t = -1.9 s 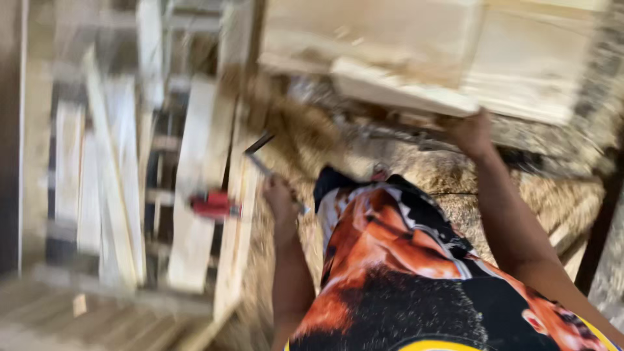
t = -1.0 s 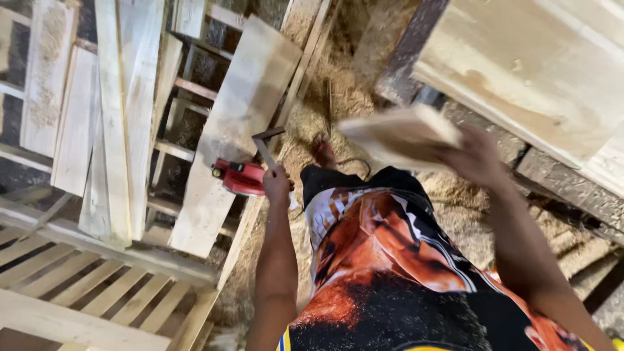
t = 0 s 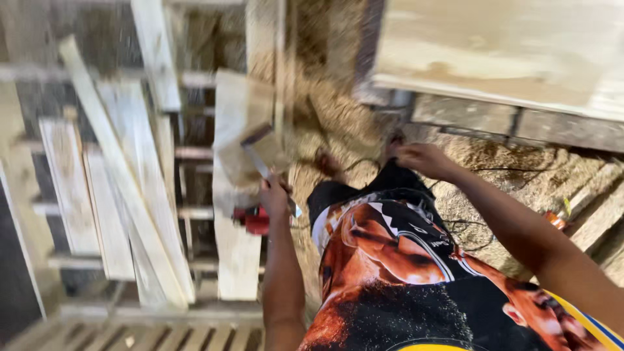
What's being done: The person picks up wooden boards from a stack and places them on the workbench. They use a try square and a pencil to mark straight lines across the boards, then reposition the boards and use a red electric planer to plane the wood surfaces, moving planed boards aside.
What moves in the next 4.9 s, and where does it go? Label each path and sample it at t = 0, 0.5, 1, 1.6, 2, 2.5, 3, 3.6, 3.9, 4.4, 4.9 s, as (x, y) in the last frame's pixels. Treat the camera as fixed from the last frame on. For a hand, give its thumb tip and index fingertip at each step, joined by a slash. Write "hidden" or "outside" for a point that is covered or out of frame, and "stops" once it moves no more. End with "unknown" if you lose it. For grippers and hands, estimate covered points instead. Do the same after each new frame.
metal try square with black handle: (257, 161) (351, 39) (375, 46) outside outside (535, 20) (611, 63) outside outside (605, 87) (601, 83)
small yellow pencil: hidden hidden hidden outside outside hidden hidden (584, 163) (620, 130) (586, 116) (588, 111)
wide tapered wooden board: (492, 49) (492, 49) (469, 57) (510, 76) (503, 73) (481, 57) (489, 61) (507, 77) (519, 93) (522, 97) (527, 95)
left hand: (271, 172)/(278, 179) (365, 44)/(369, 46) (388, 56)/(388, 64) outside/(450, 12) outside/(457, 6) (529, 100)/(521, 102) (592, 149)/(586, 155) (582, 164)/(572, 166) (623, 131)/(604, 135) (590, 119)/(577, 124) (594, 112)/(572, 119)
right hand: (398, 160)/(401, 155) (577, 116)/(583, 116) (616, 105)/(598, 123) outside outside outside outside outside outside outside outside

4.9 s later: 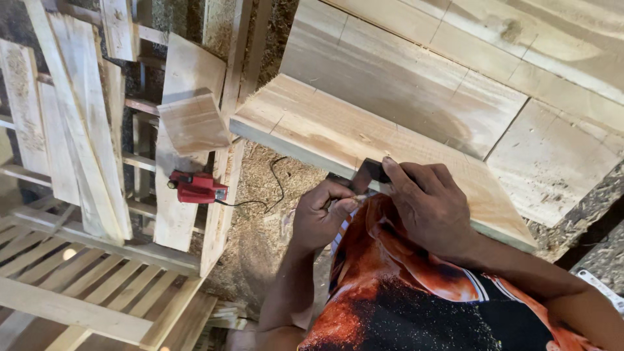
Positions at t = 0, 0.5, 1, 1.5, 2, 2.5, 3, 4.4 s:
metal try square with black handle: (363, 179) (365, 179) (361, 183) (371, 171) (370, 169) (349, 163) (285, 138) (270, 155)
small yellow pencil: (358, 198) (358, 200) (339, 191) hidden hidden hidden (285, 163) (235, 155)
wide tapered wooden board: (380, 154) (376, 152) (378, 150) (379, 149) (384, 147) (384, 149) (392, 165) (359, 139)
left hand: (354, 202)/(349, 200) (353, 203)/(350, 203) (339, 197)/(336, 194) (358, 190)/(351, 177) (358, 186)/(352, 174) (338, 195)/(339, 192) (283, 167)/(282, 162) (248, 153)/(239, 147)
right hand: (393, 191)/(387, 160) (394, 188)/(389, 160) (393, 187)/(391, 161) (397, 181)/(394, 156) (398, 177)/(394, 152) (388, 181)/(401, 143) (313, 166)/(318, 116) (309, 140)/(310, 121)

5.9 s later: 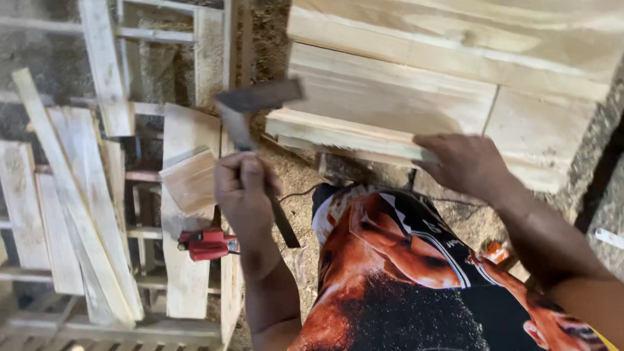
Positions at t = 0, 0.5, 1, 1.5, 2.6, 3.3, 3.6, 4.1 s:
metal try square with black handle: (239, 135) (229, 147) (236, 118) (267, 86) (209, 115) (257, 151) (320, 131) (346, 145)
small yellow pencil: hidden hidden hidden hidden hidden hidden (334, 143) (355, 167)
wide tapered wooden board: (390, 144) (390, 131) (384, 138) (378, 136) (363, 137) (423, 141) (428, 154) (434, 158)
left hand: (254, 160)/(258, 161) (238, 159)/(242, 160) (252, 117)/(253, 117) (277, 86)/(276, 88) (220, 118)/(223, 117) (277, 166)/(279, 160) (329, 149)/(334, 146) (353, 172)/(354, 170)
right hand: (414, 164)/(413, 137) (393, 177)/(386, 153) (441, 156)/(461, 150) (469, 127)/(477, 140) (483, 150)/(531, 126) (385, 141)/(399, 76) (367, 122)/(398, 58) (373, 117)/(370, 91)

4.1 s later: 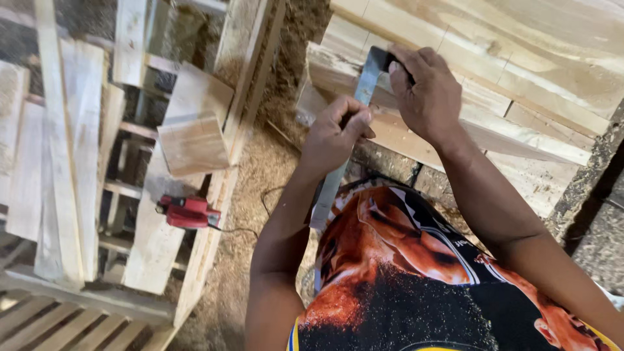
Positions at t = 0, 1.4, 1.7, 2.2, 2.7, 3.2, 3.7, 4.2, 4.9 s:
metal try square with black handle: (365, 90) (354, 108) (357, 92) (348, 102) (376, 100) (449, 125) (454, 129) (458, 127) (446, 138)
small yellow pencil: (369, 111) (332, 86) (340, 98) (353, 116) (365, 133) (441, 155) (448, 158) (454, 156) (429, 139)
wide tapered wooden board: (439, 117) (433, 116) (433, 120) (434, 112) (432, 114) (425, 104) (422, 102) (423, 98) (420, 97)
left hand: (367, 113)/(366, 116) (338, 94)/(331, 87) (351, 88)/(345, 84) (344, 85)/(339, 87) (368, 137)/(365, 139) (442, 160)/(435, 156) (446, 161)/(440, 159) (452, 161)/(445, 161) (436, 146)/(425, 142)
right hand: (393, 68)/(396, 44) (372, 80)/(391, 49) (362, 87)/(383, 54) (360, 83)/(382, 51) (420, 82)/(416, 63) (492, 110)/(501, 95) (484, 108)/(494, 90) (492, 101)/(500, 83) (478, 112)/(496, 87)

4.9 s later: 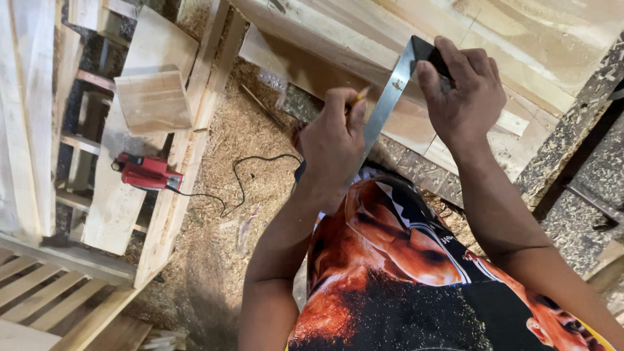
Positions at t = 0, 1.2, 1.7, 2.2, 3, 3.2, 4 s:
metal try square with black handle: (388, 99) (374, 104) (367, 70) (449, 107) (442, 109) (444, 116) (414, 114)
small yellow pencil: (360, 96) hidden (361, 102) (444, 140) hidden hidden hidden
wide tapered wooden board: (363, 51) (364, 65) (350, 59) (370, 65) (365, 68) (351, 64) (363, 74)
left hand: (366, 103)/(357, 99) (361, 101)/(357, 97) (355, 109)/(355, 108) (438, 146)/(435, 142) (428, 166)/(425, 156) (417, 160)/(417, 153) (416, 66)/(416, 60)
right hand: (421, 71)/(442, 43) (396, 81)/(423, 54) (441, 123)/(489, 56) (464, 128)/(537, 78) (433, 122)/(438, 126) (434, 122)/(437, 121) (410, 131)/(399, 122)

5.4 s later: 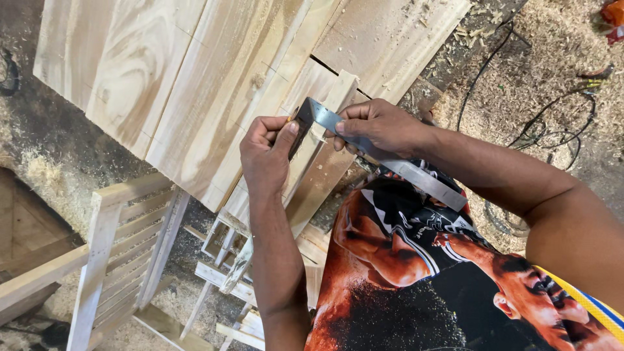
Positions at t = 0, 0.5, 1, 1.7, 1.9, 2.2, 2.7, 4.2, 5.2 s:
metal try square with black handle: (330, 120) (328, 119) (330, 121) (323, 115) (323, 117) (321, 114) (305, 128) (331, 122) hidden
small yellow pencil: (293, 115) (265, 102) (281, 97) (304, 91) (311, 90) (287, 73) (269, 134) hidden hidden
wide tapered wooden board: (297, 171) (297, 171) (297, 171) (297, 171) (297, 171) (297, 171) (297, 171) (285, 160) (293, 163)
left hand: (293, 125)/(289, 122) (267, 111)/(264, 102) (318, 104)/(318, 101) (304, 87)/(303, 94) (322, 97)/(317, 101) (285, 75)/(282, 78) (284, 127)/(280, 130) (295, 224)/(292, 222) (262, 250)/(263, 250)
right hand: (338, 128)/(332, 137) (335, 128)/(329, 136) (333, 132)/(330, 147) (339, 133)/(331, 145) (336, 131)/(330, 144) (339, 129)/(334, 141) (340, 76)/(358, 43) (342, 28)/(337, 16) (362, 58)/(342, 44)

